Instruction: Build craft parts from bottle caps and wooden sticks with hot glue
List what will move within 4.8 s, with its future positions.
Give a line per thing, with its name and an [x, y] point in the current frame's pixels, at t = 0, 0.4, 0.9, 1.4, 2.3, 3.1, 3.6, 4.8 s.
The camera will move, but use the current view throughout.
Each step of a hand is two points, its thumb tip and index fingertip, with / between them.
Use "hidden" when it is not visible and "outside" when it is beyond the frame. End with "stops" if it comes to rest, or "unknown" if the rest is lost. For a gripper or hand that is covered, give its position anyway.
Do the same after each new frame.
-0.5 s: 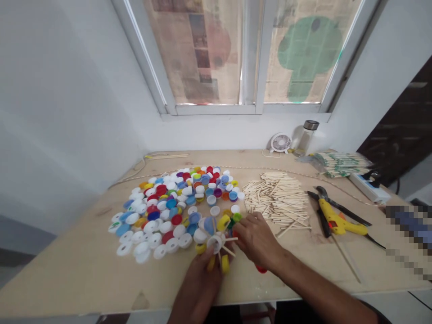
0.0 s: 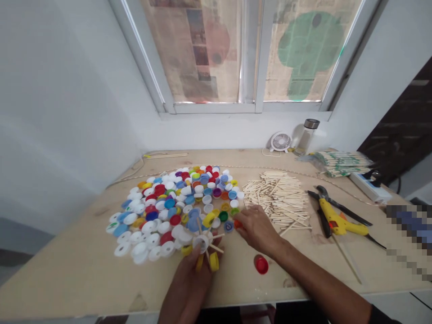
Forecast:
bottle cap and stick wheel: [201, 243] [207, 254] [215, 253] [215, 255] [219, 257] [220, 260] [220, 261] [192, 261]
yellow hot glue gun: [335, 220] [335, 220] [332, 217] [335, 219] [274, 286] [273, 286] [275, 287] [334, 217]
left hand: [202, 246]/[204, 239] [209, 253]/[212, 249] [222, 254]/[216, 249] [221, 257]/[215, 253] [224, 261]/[224, 253] [226, 263]/[224, 256] [225, 264]/[224, 256] [192, 264]/[196, 254]
right hand: [238, 228]/[236, 225] [246, 227]/[243, 221] [346, 227]/[338, 215] [345, 227]/[337, 218] [262, 300]/[265, 301] [262, 298]/[270, 305] [264, 298]/[278, 309] [339, 222]/[331, 216]

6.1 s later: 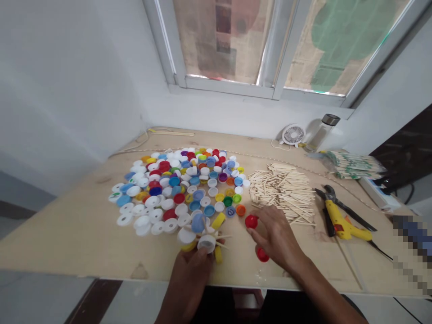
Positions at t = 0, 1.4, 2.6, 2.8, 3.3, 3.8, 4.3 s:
bottle cap and stick wheel: [207, 241] [216, 249] [217, 243] [219, 244] [217, 247] stops
yellow hot glue gun: [340, 223] [340, 223] [348, 227] [324, 260] [275, 283] [274, 280] [274, 278]
red bottle cap: [251, 221] [239, 254] [237, 246] [237, 245] [234, 245] stops
left hand: [212, 245]/[212, 240] [222, 254]/[223, 255] [226, 247]/[219, 249] [227, 250]/[219, 244] [221, 250]/[214, 246] stops
right hand: [251, 227]/[249, 219] [234, 266]/[231, 247] [348, 238]/[341, 227] [312, 260]/[307, 256] [259, 291]/[264, 285] [260, 286]/[266, 287] [261, 282]/[266, 283]

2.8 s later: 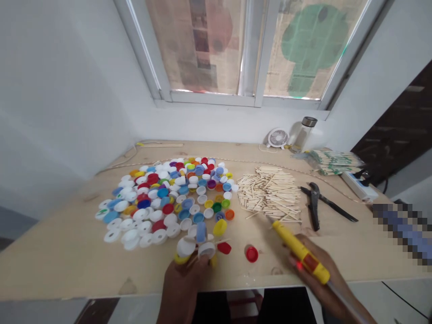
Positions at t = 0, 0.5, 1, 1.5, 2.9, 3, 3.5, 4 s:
bottle cap and stick wheel: [206, 248] [204, 252] [205, 253] [204, 254] [196, 250] [194, 249] [186, 248] [184, 247]
yellow hot glue gun: [300, 251] [254, 277] [254, 275] [255, 273] [317, 228] [325, 218] stops
red bottle cap: [224, 248] [221, 248] [222, 249] [220, 248] [217, 249] [215, 249] [209, 249] [206, 247]
left hand: [213, 253]/[207, 249] [208, 254]/[203, 252] [209, 255]/[201, 253] [210, 256]/[200, 250] [205, 254]/[199, 259] [204, 254]/[198, 255] [186, 249]/[184, 246] [187, 249]/[187, 248]
right hand: [294, 254]/[291, 251] [244, 288]/[250, 284] [244, 285]/[253, 286] [247, 281]/[252, 281] [314, 230]/[315, 231] [324, 223]/[325, 221] [333, 222]/[326, 210] [279, 225]/[273, 215]

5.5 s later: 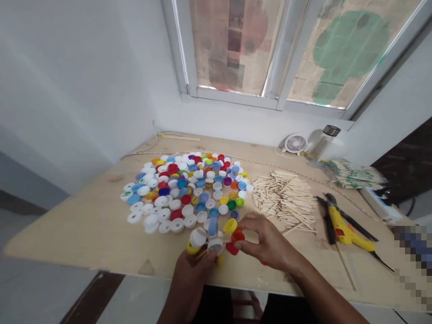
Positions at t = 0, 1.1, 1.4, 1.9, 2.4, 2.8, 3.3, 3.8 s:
bottle cap and stick wheel: [215, 244] [218, 247] [218, 244] [226, 240] [212, 227] [170, 228] [196, 238] [220, 246]
red bottle cap: [232, 248] [234, 253] [236, 252] [249, 248] [235, 232] [191, 231] [216, 244] [242, 257]
orange bottle cap: [238, 237] [239, 242] [240, 239] [250, 233] [235, 216] [189, 214] [216, 227] [242, 240]
red bottle cap: [264, 257] [264, 257] [264, 257] [264, 257] [264, 257] [264, 257] [252, 244] hidden
left hand: [221, 248]/[217, 246] [223, 251]/[220, 241] [225, 246]/[219, 254] [229, 243]/[228, 232] [214, 232]/[210, 222] [172, 236]/[177, 224] unknown
right hand: [233, 243]/[232, 241] [240, 242]/[237, 238] [256, 238]/[250, 231] [253, 271]/[252, 225] [265, 311]/outside [365, 265]/[352, 252] [253, 249]/[246, 233] [268, 256]/[261, 246]

